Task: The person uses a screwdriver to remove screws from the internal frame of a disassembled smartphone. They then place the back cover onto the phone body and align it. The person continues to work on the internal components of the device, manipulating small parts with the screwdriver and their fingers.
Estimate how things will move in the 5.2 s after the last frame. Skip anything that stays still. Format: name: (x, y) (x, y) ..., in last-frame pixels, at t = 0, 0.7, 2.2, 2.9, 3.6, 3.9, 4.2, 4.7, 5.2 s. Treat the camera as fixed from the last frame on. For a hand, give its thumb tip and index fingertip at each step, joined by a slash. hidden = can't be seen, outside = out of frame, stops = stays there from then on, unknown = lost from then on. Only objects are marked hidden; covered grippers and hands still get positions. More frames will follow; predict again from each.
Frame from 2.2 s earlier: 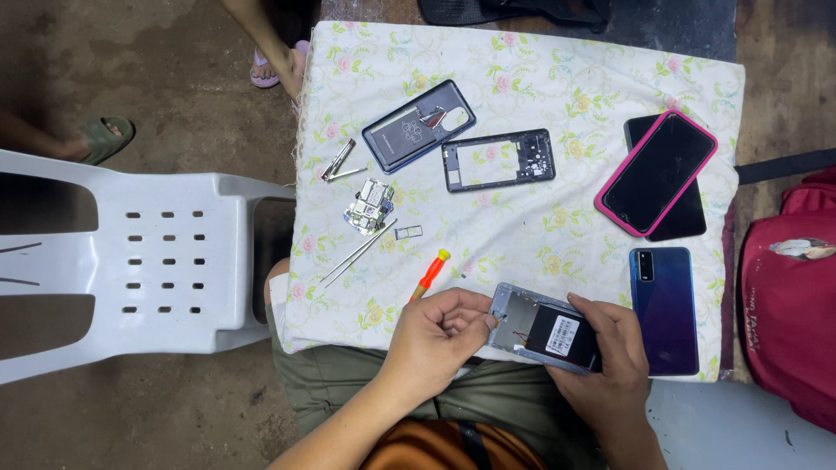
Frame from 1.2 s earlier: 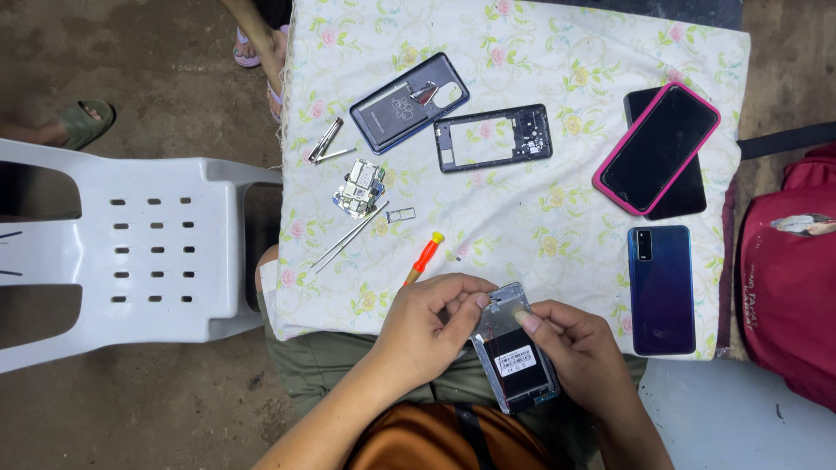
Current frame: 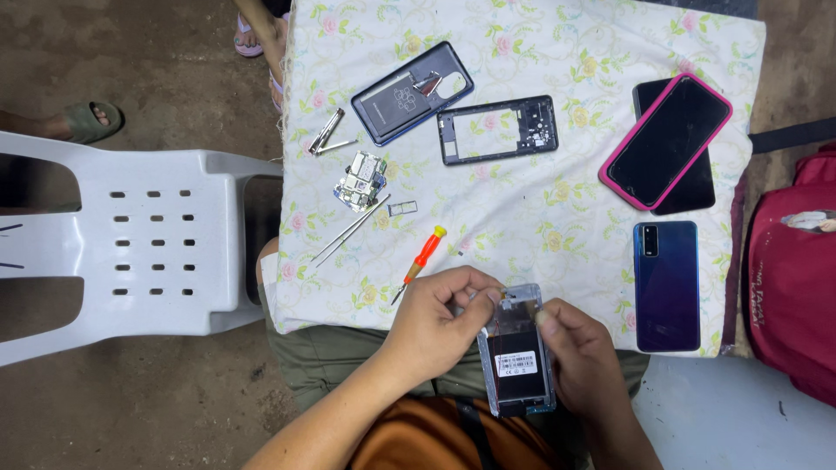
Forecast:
opened phone body with battery: (516, 350) (550, 329) (549, 283) (551, 278) (568, 278) (572, 283) (569, 309) (569, 324) (545, 306)
black phone inner frame: (498, 131) (495, 132) (550, 283) (552, 276) (573, 280) (573, 286) (570, 312) (567, 324) (542, 307)
left hand: (494, 297)/(499, 299) (470, 171)/(465, 158) (493, 293)/(487, 291) (531, 333)/(533, 283) (523, 341)/(485, 271) (517, 322)/(528, 330) (508, 341)/(485, 349) (510, 352)/(520, 332) (478, 311)/(494, 320)
right hand: (545, 316)/(525, 327) (614, 293)/(523, 281) (585, 265)/(532, 238) (626, 280)/(534, 236) (576, 275)/(574, 226) (592, 283)/(580, 229) (662, 265)/(616, 263) (668, 295)/(629, 288) (636, 286)/(604, 294)

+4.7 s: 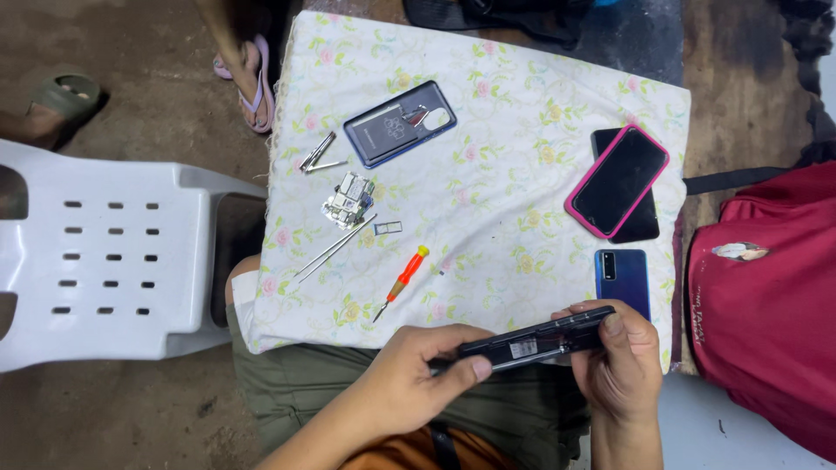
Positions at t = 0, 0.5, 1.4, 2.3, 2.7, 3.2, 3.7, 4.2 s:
opened phone body with battery: (536, 342) (512, 328) (500, 301) (493, 353) (494, 346) (508, 351) (486, 338) (504, 359)
black phone inner frame: (536, 339) (512, 326) (500, 301) (493, 353) (494, 346) (508, 351) (486, 338) (504, 359)
left hand: (486, 365)/(494, 347) (452, 331)/(467, 340) (451, 321)/(439, 369) (458, 359)/(472, 336) (458, 349)/(470, 336) (451, 389)/(469, 372) (441, 367)/(421, 302) (452, 382)/(462, 353)
right hand: (617, 317)/(584, 312) (590, 309)/(563, 317) (548, 301)/(531, 322) (536, 351)/(535, 332) (534, 346)/(539, 321) (571, 356)/(554, 311) (570, 327)/(548, 302) (588, 353)/(563, 341)

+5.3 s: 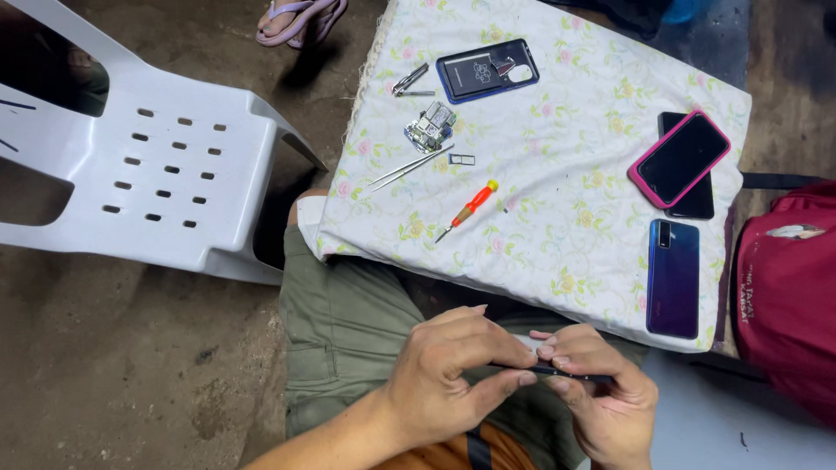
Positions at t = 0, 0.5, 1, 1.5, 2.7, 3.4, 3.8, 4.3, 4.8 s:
opened phone body with battery: (542, 371) (510, 363) (544, 364) (519, 329) (532, 248) (535, 240) (541, 241) stops
black phone inner frame: (542, 371) (510, 363) (544, 364) (519, 329) (532, 248) (535, 240) (541, 241) stops
orange screwdriver: (468, 210) (468, 210) (468, 210) (468, 210) (403, 187) (449, 33) (456, 39) (515, 85) (504, 110)
dark blue phone back cover: (487, 70) (487, 70) (487, 70) (487, 70) (487, 70) (479, 59) (484, 62) (535, 116) (531, 154)
small shiny metal part: (504, 68) (504, 68) (504, 68) (504, 68) (504, 68) (504, 68) (518, 55) (566, 110) (560, 152)
left hand: (526, 382)/(522, 363) (491, 359)/(492, 347) (530, 373)/(534, 332) (492, 300)/(490, 288) (408, 207)/(368, 148) (465, 101)/(440, 37) (460, 101)/(437, 47) (505, 149)/(505, 87) (520, 128)/(499, 115)
right hand: (552, 385)/(560, 364) (589, 379)/(560, 355) (576, 376)/(550, 357) (532, 338)/(525, 322) (523, 280)/(529, 261) (527, 272)/(540, 248) (533, 274)/(551, 247) stops

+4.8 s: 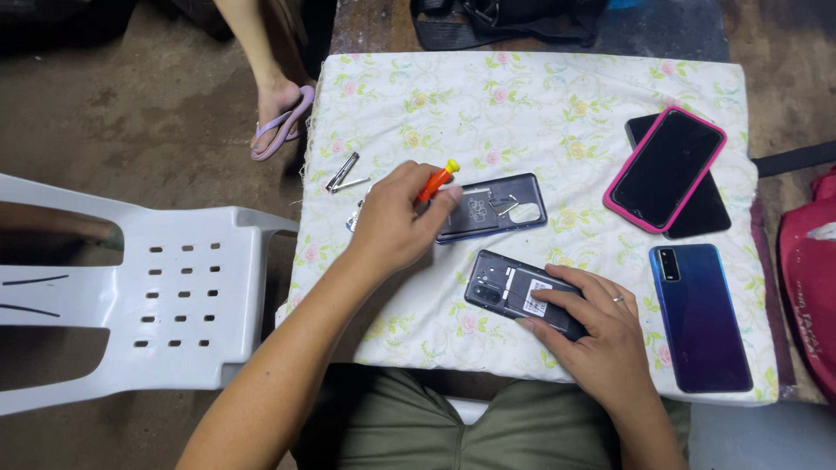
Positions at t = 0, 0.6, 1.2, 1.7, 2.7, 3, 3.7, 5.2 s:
orange screwdriver: (434, 184) (433, 232) (448, 267) (447, 270) (436, 252) (425, 194) (463, 155) (446, 137)
dark blue phone back cover: (489, 208) (476, 211) (476, 211) (476, 211) (476, 211) (475, 217) (488, 219) (477, 223)
small shiny metal part: (507, 205) (494, 208) (494, 208) (494, 208) (486, 206) (512, 191) stops
left hand: (458, 194)/(440, 184) (429, 215)/(455, 220) (464, 265)/(465, 249) (467, 265)/(464, 254) (468, 271)/(462, 258) (446, 222)/(420, 191) (477, 194)/(442, 165) (480, 204)/(432, 178)
right hand: (527, 328)/(537, 297) (519, 331)/(530, 301) (515, 333)/(526, 297) (516, 328)/(526, 296) (492, 212)/(505, 197) (514, 198)/(523, 178) (519, 198)/(519, 183) (498, 227)/(506, 213)

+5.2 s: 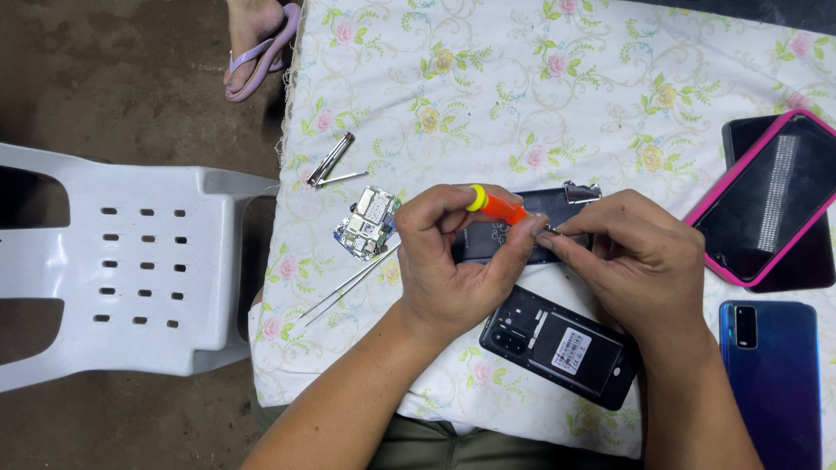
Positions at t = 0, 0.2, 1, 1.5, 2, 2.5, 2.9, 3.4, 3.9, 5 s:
orange screwdriver: (511, 213) (510, 214) (502, 214) (543, 289) (560, 313) (600, 344) (630, 338) (636, 344) (590, 302) (592, 235)
left hand: (534, 227)/(468, 197) (532, 224)/(470, 196) (525, 226)/(456, 194) (564, 291)/(528, 269) (582, 313)/(559, 304) (607, 362)/(625, 354) (615, 355)/(635, 342) (624, 350)/(647, 344) (586, 303)/(586, 288) (589, 244)/(570, 228)
right hand: (550, 241)/(565, 226) (550, 241)/(562, 226) (548, 244)/(552, 227) (592, 203)/(592, 211) (596, 200)/(601, 203) (594, 201)/(602, 202) (573, 206)/(590, 208) (575, 209)/(590, 199) (569, 220)/(586, 212) (561, 228)/(585, 230)

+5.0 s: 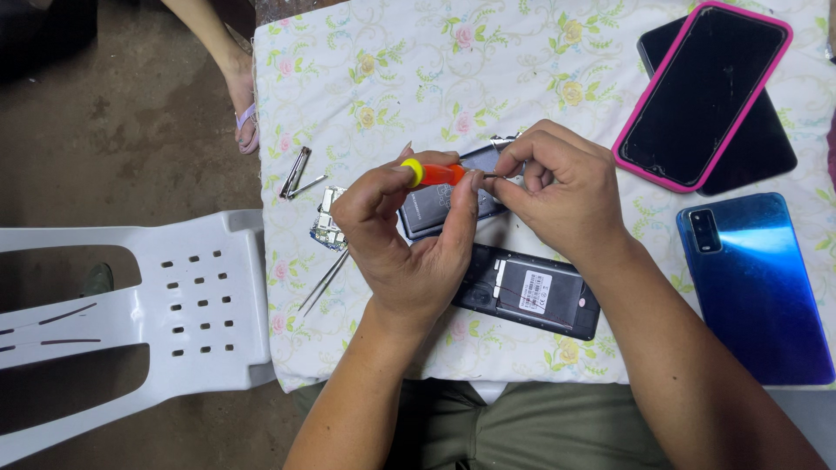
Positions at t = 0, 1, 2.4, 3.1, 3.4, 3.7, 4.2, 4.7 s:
orange screwdriver: (451, 175) (438, 178) (470, 248) (427, 227) stops
left hand: (472, 184)/(405, 173) (458, 179)/(380, 175) (492, 247)/(446, 238) (449, 222)/(388, 211) stops
right hand: (492, 180)/(506, 175) (488, 184)/(502, 177) (502, 165)/(502, 136) (499, 162)/(500, 143) stops

